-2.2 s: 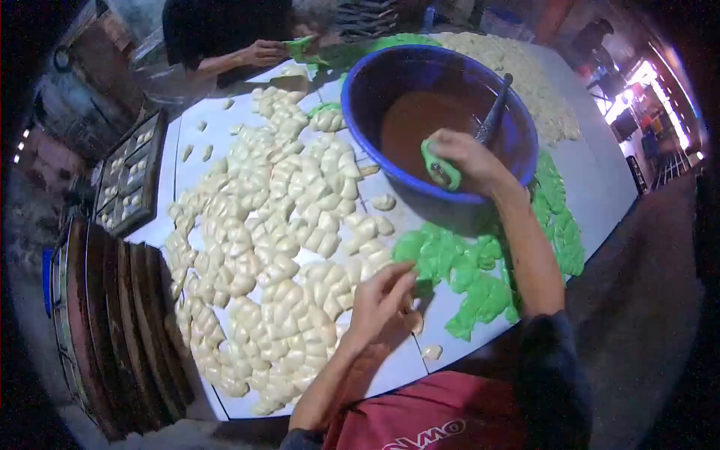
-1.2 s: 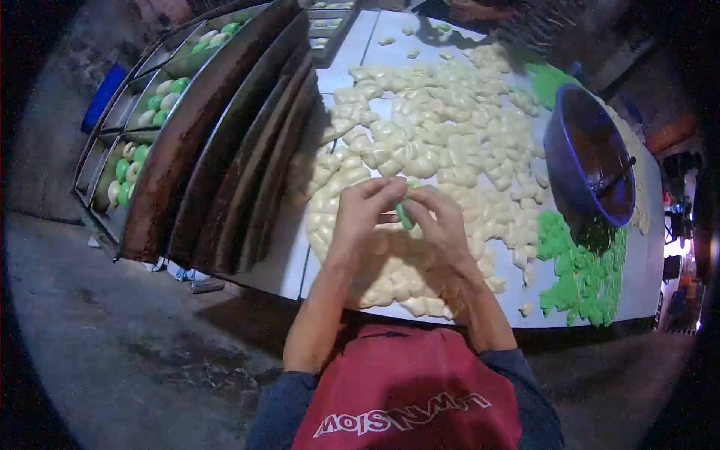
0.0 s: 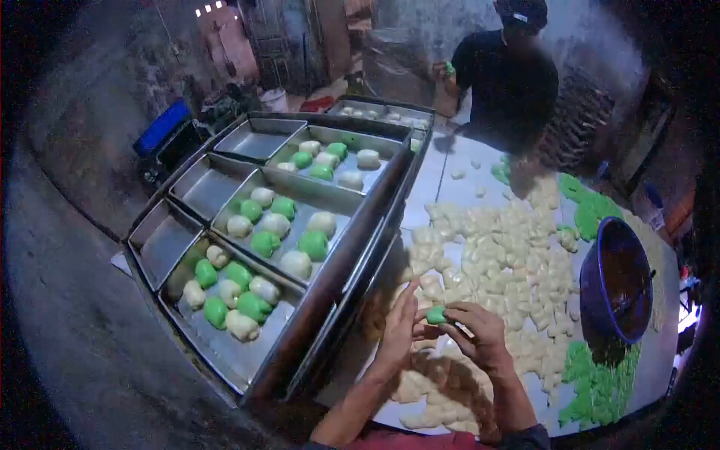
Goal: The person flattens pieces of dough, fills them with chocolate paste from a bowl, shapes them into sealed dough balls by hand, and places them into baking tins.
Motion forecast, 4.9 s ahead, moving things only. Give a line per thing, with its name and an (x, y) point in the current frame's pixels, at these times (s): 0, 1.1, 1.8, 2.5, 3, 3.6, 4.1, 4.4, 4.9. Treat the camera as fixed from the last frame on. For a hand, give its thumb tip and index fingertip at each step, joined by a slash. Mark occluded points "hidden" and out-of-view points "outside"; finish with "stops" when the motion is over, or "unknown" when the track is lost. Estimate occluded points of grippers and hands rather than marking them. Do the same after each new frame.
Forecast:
cream dough piece: hidden hidden hidden (520, 410) (531, 418) (574, 422) (575, 390) (613, 375) (601, 312)
left hand: (413, 298)/(416, 284) (420, 344)/(424, 337) unknown
right hand: (445, 326)/(448, 311) (345, 167)/(356, 149) unknown

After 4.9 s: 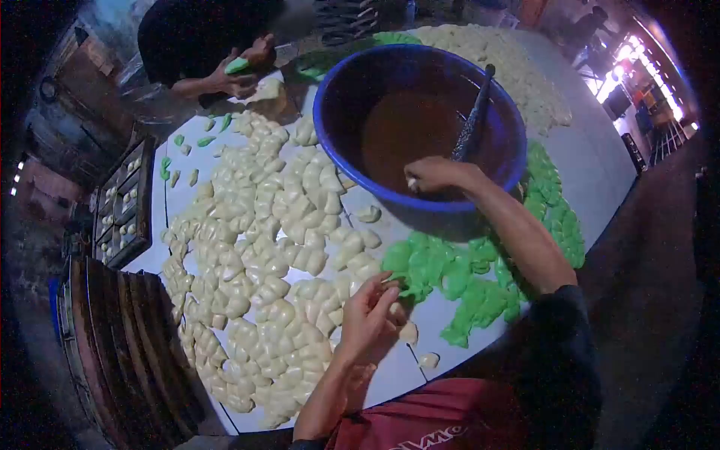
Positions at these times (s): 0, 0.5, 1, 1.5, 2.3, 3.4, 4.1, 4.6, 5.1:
cream dough piece: (413, 182) (405, 182) (289, 325) (236, 372) (203, 395) (103, 423) hidden hidden hidden
cream dough piece: hidden hidden hidden hidden hidden hidden hidden (363, 389) (393, 376)
left hand: (395, 290)/(392, 273) (387, 278)/(391, 262) (268, 336)/(276, 326) (215, 369)/(223, 358) (191, 400)/(195, 392) (230, 414)/(223, 400) (254, 409)/(258, 393) (338, 382)/(342, 371) (376, 386)/(381, 366)
right hand: (413, 185)/(412, 179) (395, 160)/(393, 167) (291, 342)/(284, 321) (235, 385)/(223, 367) (187, 398)/(193, 393) (98, 424)/(96, 416) (313, 380)/(325, 362) (377, 382)/(382, 376) (384, 382)/(388, 370)

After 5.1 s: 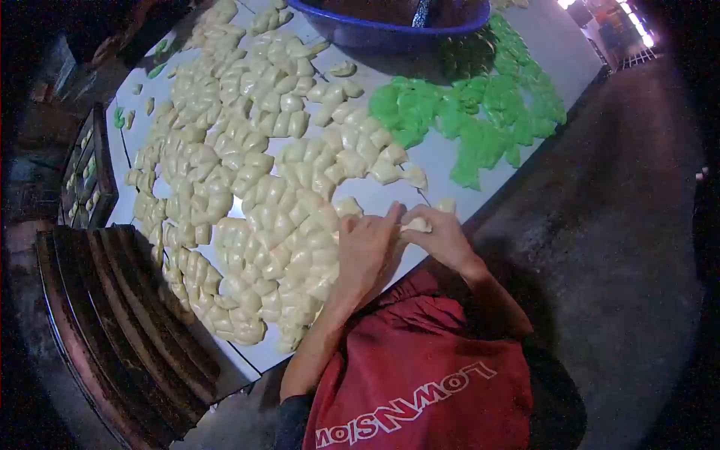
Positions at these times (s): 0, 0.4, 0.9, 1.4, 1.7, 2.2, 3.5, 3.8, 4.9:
cream dough piece: (415, 226) (459, 209) (414, 162) (409, 48) (373, 35) (377, 5) (204, 280) (211, 307) (109, 417)
left hand: (399, 246)/(400, 214) (406, 240)/(401, 207) (408, 174)/(395, 157) (444, 88)/(409, 71) (403, 103)/(391, 94) (388, 96)/(381, 88) (203, 293)/(197, 275) (212, 319)/(202, 299) (125, 438)/(120, 432)
right hand: (407, 238)/(406, 224) (461, 216)/(450, 197) (422, 161)/(425, 141) (415, 25)/(409, 27) (372, 35)/(369, 33) outside/(361, 5) (219, 288)/(195, 274) (203, 312)/(194, 308) (106, 419)/(98, 407)

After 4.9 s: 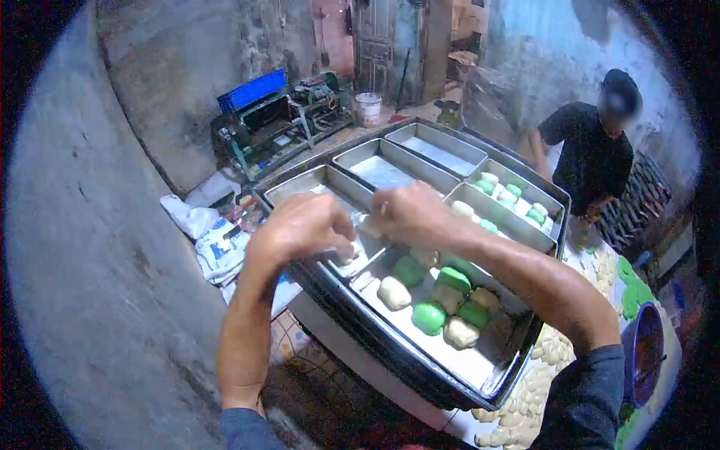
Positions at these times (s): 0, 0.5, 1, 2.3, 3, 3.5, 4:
green dough piece: hidden hidden outside outside outside (610, 435) (638, 380)
right hand: (373, 219)/(383, 207) (389, 214)/(397, 205) unknown

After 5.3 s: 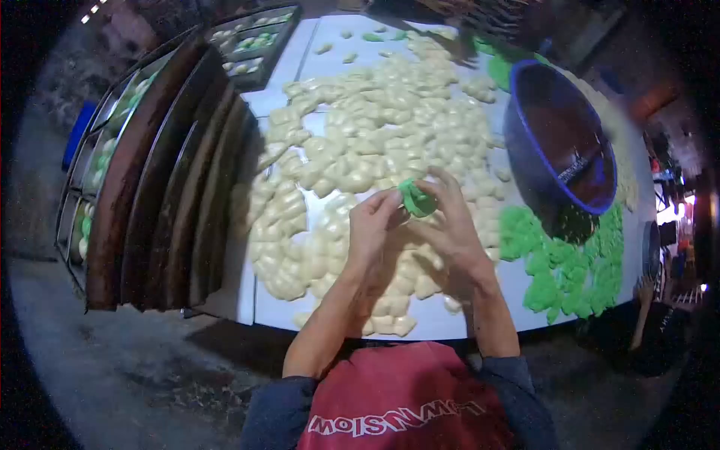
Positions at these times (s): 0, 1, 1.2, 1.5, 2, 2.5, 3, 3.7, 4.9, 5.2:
cream dough piece: hidden hidden hidden hidden (32, 285) (72, 244) (72, 246) hidden hidden hidden
green dough piece: (416, 199) (268, 238) (266, 255) (264, 258) (125, 312) (51, 222) (73, 230) hidden hidden hidden
left hand: (399, 193)/(406, 190) (261, 242)/(266, 224) (262, 260)/(270, 236) (258, 256)/(259, 237) (96, 345)/(73, 295) (71, 245)/(70, 240) (66, 242)/(63, 226) (59, 260)/(40, 242) (436, 271)/(443, 259) (437, 273)/(446, 264)
right hand: (420, 220)/(422, 184) (267, 248)/(270, 228) (270, 245)/(279, 235) (265, 239)/(279, 239) (144, 319)/(111, 307) (53, 215)/(55, 199) (63, 209)/(68, 198) (112, 167)/(116, 145) (461, 274)/(457, 267) (454, 282)/(455, 274)

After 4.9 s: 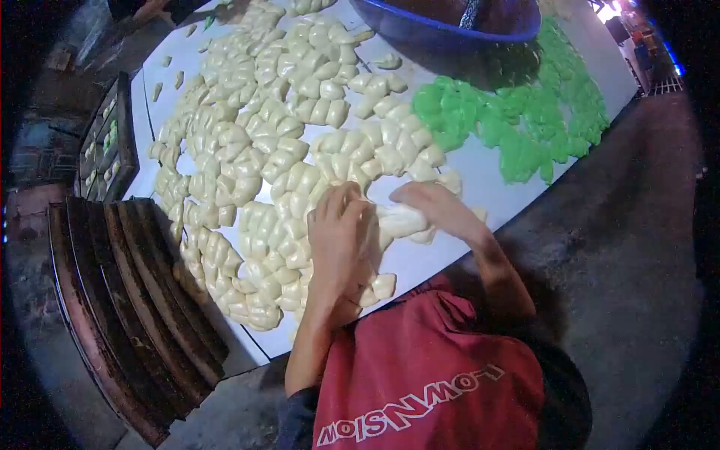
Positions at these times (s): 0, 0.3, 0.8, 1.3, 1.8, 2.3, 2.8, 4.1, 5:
cream dough piece: (398, 219) (401, 219) (418, 216) (430, 202) (430, 164) (498, 108) (415, 14) (239, 216) (199, 309)
left hand: (371, 222)/(368, 205) (375, 221)/(379, 205) (401, 232)/(387, 173) (409, 221)/(411, 207) (427, 187)/(411, 163) (513, 116)/(447, 46) (454, 110)/(441, 99) (233, 228)/(239, 211) (195, 313)/(185, 292)
right hand: (403, 205)/(396, 196) (400, 218)/(398, 206) (420, 222)/(414, 204) (423, 222)/(419, 206) (440, 173)/(427, 150) (491, 113)/(483, 91) (417, 20)/(414, 17) (255, 228)/(238, 205) (186, 296)/(188, 284)

